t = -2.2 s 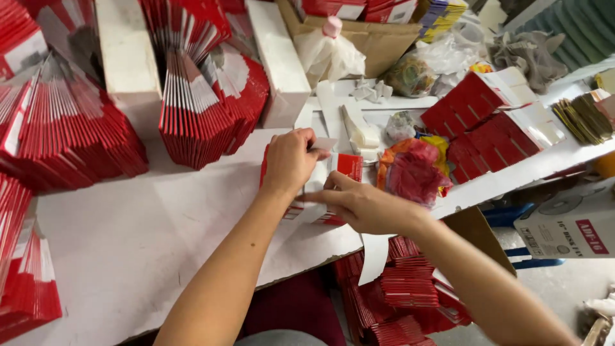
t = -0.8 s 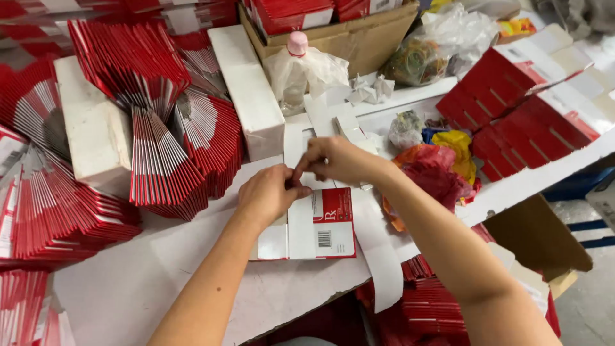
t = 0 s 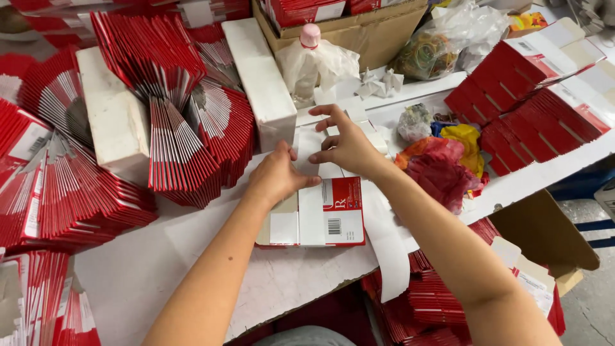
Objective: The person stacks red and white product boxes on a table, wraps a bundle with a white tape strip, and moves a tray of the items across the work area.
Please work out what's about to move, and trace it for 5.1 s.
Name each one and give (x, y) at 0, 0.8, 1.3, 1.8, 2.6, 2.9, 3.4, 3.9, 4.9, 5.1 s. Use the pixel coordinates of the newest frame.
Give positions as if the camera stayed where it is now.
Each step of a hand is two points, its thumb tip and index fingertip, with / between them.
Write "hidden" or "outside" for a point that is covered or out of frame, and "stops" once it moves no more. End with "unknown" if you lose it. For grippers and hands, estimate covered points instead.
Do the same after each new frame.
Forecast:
bundle of flat red and white cartons: (310, 212) (305, 217) (301, 218) (297, 215) (296, 209) (297, 207) (298, 210) (298, 210) (301, 205) (300, 204)
white paper band: (310, 211) (303, 214) (304, 216) (298, 212) (298, 209) (298, 208) (299, 210) (301, 211) (303, 193) (302, 193)
short strip of white tape: hidden hidden hidden hidden hidden hidden (362, 117) (362, 130) (310, 227) (309, 227)
left hand: (319, 186)/(291, 157) (313, 180)/(297, 178) (289, 202)/(304, 196) (304, 246)/(304, 204) (299, 248)/(304, 204) (300, 247)/(305, 202) (301, 252)/(306, 207) (304, 251)/(307, 205) (299, 245)/(305, 203) (301, 245)/(305, 204)
right hand: (313, 166)/(310, 119) (322, 175)/(330, 177) (321, 174)/(328, 176) (317, 172)/(325, 174) (367, 160)/(360, 145) (369, 162)/(368, 141) (360, 145)/(361, 134) (371, 131)/(374, 125) (312, 225)/(316, 209) (309, 225)/(315, 207)

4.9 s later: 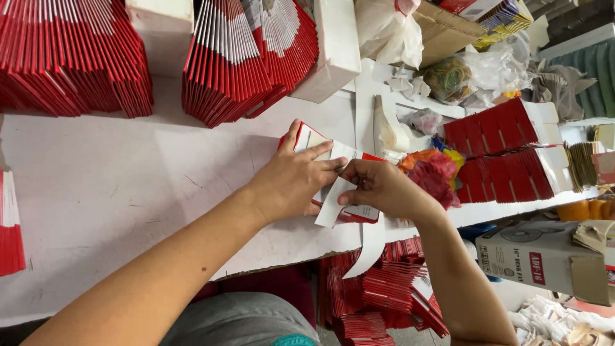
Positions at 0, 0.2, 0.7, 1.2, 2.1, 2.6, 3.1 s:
bundle of flat red and white cartons: (330, 176) (328, 175) (334, 167) (336, 181) (290, 242) (241, 235) (193, 206)
white paper band: (336, 165) (335, 164) (339, 162) (339, 178) (291, 241) (295, 242) (239, 221)
left hand: (313, 215)/(334, 176) (316, 217)/(333, 177) (314, 207)/(347, 170) (330, 219)/(350, 134) (248, 290)/(239, 191) (199, 338)/(216, 245) (111, 144)/(107, 124)
right hand: (340, 201)/(343, 186) (337, 200)/(343, 184) (335, 207)/(335, 196) (317, 226)/(350, 182) (303, 283)/(339, 205) (292, 293)/(325, 204) (252, 299)/(271, 215)

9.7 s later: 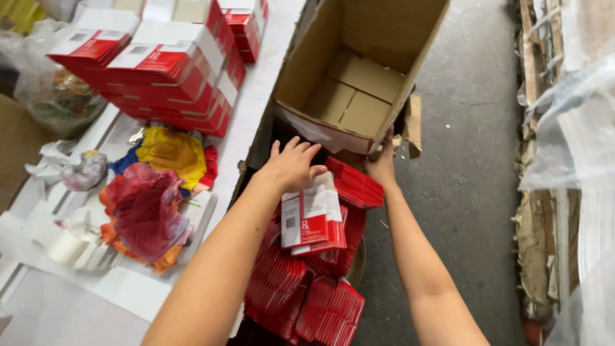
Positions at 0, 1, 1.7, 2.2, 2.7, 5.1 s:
left hand: (326, 169)/(317, 144) outside outside outside outside unknown
right hand: (362, 160)/(393, 127) (249, 226)/(248, 213) outside outside outside outside

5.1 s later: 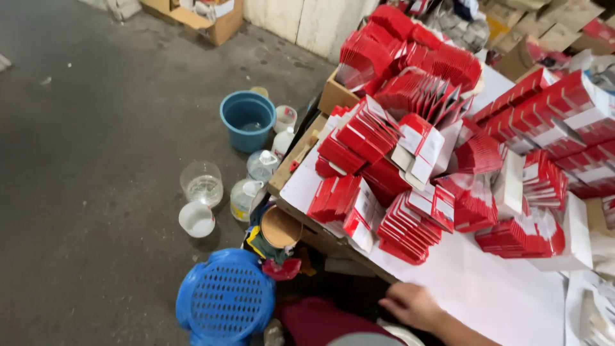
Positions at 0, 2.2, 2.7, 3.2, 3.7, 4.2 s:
right hand: (383, 304)/(393, 300) outside outside (160, 198)/(165, 201) (221, 175)/(221, 179) (207, 142)/(209, 146)

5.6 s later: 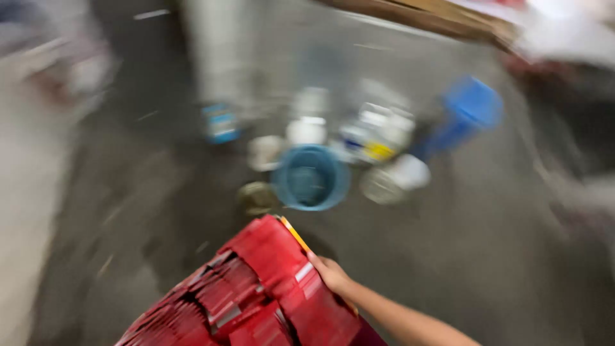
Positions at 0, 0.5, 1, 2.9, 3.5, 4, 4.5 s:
yellow-edged tray of red cartons: (252, 303) outside (478, 325) (461, 197) stops
right hand: (311, 254)/(308, 260) outside outside outside (449, 343)/(446, 345) (498, 287)/(494, 286) (526, 228)/(520, 230)

